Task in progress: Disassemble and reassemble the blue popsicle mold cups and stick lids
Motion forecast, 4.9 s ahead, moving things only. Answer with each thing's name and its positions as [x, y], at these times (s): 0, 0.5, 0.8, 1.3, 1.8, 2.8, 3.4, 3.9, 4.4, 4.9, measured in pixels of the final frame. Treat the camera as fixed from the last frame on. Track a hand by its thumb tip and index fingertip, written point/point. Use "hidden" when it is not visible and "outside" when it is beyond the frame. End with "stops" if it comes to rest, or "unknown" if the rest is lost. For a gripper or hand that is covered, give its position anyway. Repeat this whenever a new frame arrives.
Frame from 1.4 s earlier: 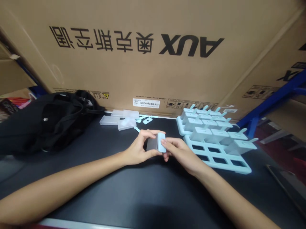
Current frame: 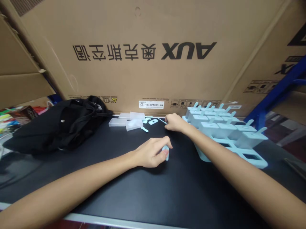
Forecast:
translucent popsicle cup: [162, 153] [168, 144] [171, 144] [171, 145] [174, 143] [220, 137] [226, 136] [227, 136] [227, 138] [228, 140]
blue slotted lid: [166, 153] [169, 134] [171, 136] [172, 139] [175, 135] [232, 132] [236, 127] [237, 130] [235, 133] [232, 133]
blue popsicle stick: [163, 121] [176, 121] [181, 131] [187, 135] [187, 131] [241, 129] [244, 124] [241, 126] [238, 128] [236, 128]
left hand: [170, 151]/[170, 150] [169, 143]/[166, 134] [171, 146]/[164, 133] [172, 149]/[167, 137] [175, 146]/[174, 133] [230, 145]/[222, 134] [227, 145]/[225, 133] [223, 145]/[220, 147] [221, 145]/[219, 147] [183, 143]/[181, 144]
right hand: [168, 125]/[167, 124] [187, 125]/[187, 131] [189, 130]/[193, 137] [197, 134]/[202, 142] [194, 133]/[186, 133] [219, 129]/[232, 125] [221, 125]/[250, 132] [222, 128]/[247, 134] [224, 131]/[243, 136] [227, 131]/[241, 137]

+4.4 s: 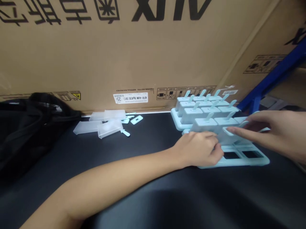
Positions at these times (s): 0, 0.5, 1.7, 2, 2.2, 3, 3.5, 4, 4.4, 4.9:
translucent popsicle cup: [229, 138] [232, 141] [230, 145] stops
translucent popsicle cup: [110, 128] [110, 128] [122, 127] [120, 133] [119, 146] [125, 154] [126, 154] [121, 157] [122, 157] [126, 150]
blue slotted lid: [137, 120] [137, 120] [137, 120] [137, 120] [137, 120] [154, 123] [133, 153] [126, 154] [129, 152] [134, 146]
blue popsicle stick: [244, 124] [241, 124] [237, 125] stops
blue popsicle stick: [125, 132] [125, 132] [144, 147] [149, 148] [147, 145] [146, 156] [146, 156] [146, 156] [149, 149] [139, 133]
left hand: [220, 146]/[216, 147] [173, 151]/[171, 152] [125, 137]/[117, 121] [125, 141]/[116, 126] [124, 154]/[117, 135] [132, 157]/[131, 154] [140, 177]/[136, 139] [130, 161]/[133, 150] [129, 158]/[136, 150] [133, 161]/[139, 142]
right hand: [226, 129]/[247, 132] [230, 128]/[247, 134] [146, 151]/[150, 149] [155, 148]/[151, 141] [150, 137]/[150, 136] [154, 128]/[151, 121] [125, 161]/[134, 153] [121, 164]/[131, 175] [148, 150]/[150, 142] [152, 139]/[149, 136]

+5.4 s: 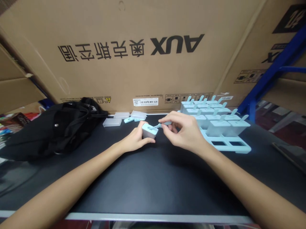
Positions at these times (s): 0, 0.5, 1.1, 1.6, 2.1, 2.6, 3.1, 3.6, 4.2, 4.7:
translucent popsicle cup: [148, 135] [158, 138] [203, 131] [201, 131] [200, 130] stops
translucent popsicle cup: [139, 115] [139, 115] [139, 115] [139, 115] [139, 115] [139, 115] [146, 118] [158, 117] [162, 125] [154, 130]
translucent popsicle cup: [112, 122] [112, 122] [118, 124] [122, 134] stops
blue slotted lid: [150, 129] [160, 132] [209, 122] [206, 123] [204, 123] hidden hidden hidden hidden hidden
blue slotted lid: [129, 120] [129, 120] [129, 120] [133, 119] [132, 121] [135, 124] [133, 123] [147, 125] [151, 132] [151, 136]
blue popsicle stick: [162, 125] [160, 127] [210, 117] [207, 118] hidden hidden hidden hidden hidden hidden
blue popsicle stick: [139, 120] [139, 120] [139, 120] [141, 120] [141, 123] [143, 124] [143, 124] [147, 121] [155, 124] hidden
left hand: [155, 141]/[151, 129] [156, 147]/[152, 136] [120, 120]/[117, 121] [132, 121]/[130, 121] [131, 123]/[131, 124] [133, 125]/[134, 125] [131, 128]/[134, 126] [150, 131]/[148, 129] [153, 137]/[151, 138] [151, 138]/[146, 131]
right hand: [164, 126]/[161, 124] [159, 137]/[157, 131] [210, 125]/[205, 120] [205, 126]/[203, 122] [207, 122]/[204, 124] [182, 115]/[180, 112] [154, 122]/[151, 116] [163, 122]/[166, 119] [166, 124]/[164, 121] [160, 128]/[160, 124]

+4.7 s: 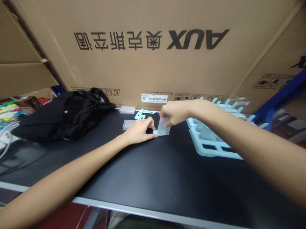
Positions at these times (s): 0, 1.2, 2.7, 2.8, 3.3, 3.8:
translucent popsicle cup: [164, 127] [160, 130] [175, 125] [174, 113] [170, 114] [171, 116]
blue slotted lid: [158, 133] [161, 136] [175, 132] [172, 120] [170, 120] [170, 122]
blue popsicle stick: hidden hidden [161, 122] [161, 122] [165, 125] [169, 128]
left hand: [157, 136]/[153, 128] [159, 138]/[155, 129] [164, 139]/[166, 132] [166, 144]/[166, 132] [169, 155]/[169, 136] [168, 154]/[170, 139]
right hand: [168, 126]/[168, 122] [166, 135]/[157, 129] [177, 133]/[174, 126] [176, 124]/[174, 119] [170, 114]/[170, 113] [169, 117]/[168, 115]

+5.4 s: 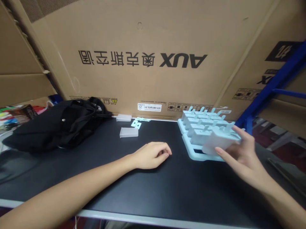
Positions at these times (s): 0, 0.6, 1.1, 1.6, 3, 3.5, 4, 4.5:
translucent popsicle cup: [215, 144] [243, 150] [239, 151] [244, 151] stops
translucent popsicle cup: [129, 132] [129, 132] [129, 132] [128, 133] [142, 138] [142, 138] [139, 140] [139, 141]
blue slotted lid: [226, 134] [254, 142] [246, 145] [249, 145] stops
blue slotted lid: [136, 125] [136, 125] [136, 125] [136, 125] [157, 131] [154, 134] [152, 132] [144, 142]
blue popsicle stick: [230, 127] [259, 136] [251, 139] [254, 139] stops
left hand: [167, 154]/[170, 155] [167, 156]/[170, 159] [167, 158]/[170, 159] [126, 139]/[127, 128] [143, 144]/[147, 133] [142, 146]/[145, 135] [145, 154]/[144, 134] [145, 159]/[146, 129]
right hand: [216, 148]/[225, 129] [249, 150]/[256, 140] [241, 151]/[250, 143] [240, 150]/[274, 126] [155, 132]/[157, 127] [152, 133]/[155, 127] [151, 133]/[151, 135] [145, 140]/[148, 151]

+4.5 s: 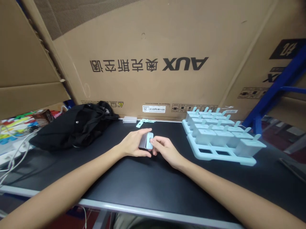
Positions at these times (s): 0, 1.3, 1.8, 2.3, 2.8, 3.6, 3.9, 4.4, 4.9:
translucent popsicle cup: [144, 141] [138, 137] [146, 137] [150, 139] [155, 142] [226, 150] [227, 150] [225, 148] [224, 148]
blue slotted lid: [150, 141] [142, 136] [149, 137] [153, 135] [158, 138] [232, 140] [231, 140] [228, 140] [226, 140]
blue popsicle stick: [148, 121] [148, 124] [167, 125] [160, 129] [160, 135] [242, 132] [237, 135] [233, 135] [232, 135]
left hand: [150, 158]/[151, 129] [143, 140]/[146, 131] [149, 143]/[151, 128] [152, 145]/[153, 125] [153, 147]/[156, 128] [134, 126]/[130, 120] [133, 127]/[131, 122] stops
right hand: [150, 139]/[153, 150] [152, 127]/[151, 126] [162, 130]/[169, 129] [156, 134]/[160, 135] [152, 136]/[159, 132] [226, 135]/[238, 135] [222, 139]/[234, 139] [213, 148]/[233, 137] [217, 147]/[234, 135]

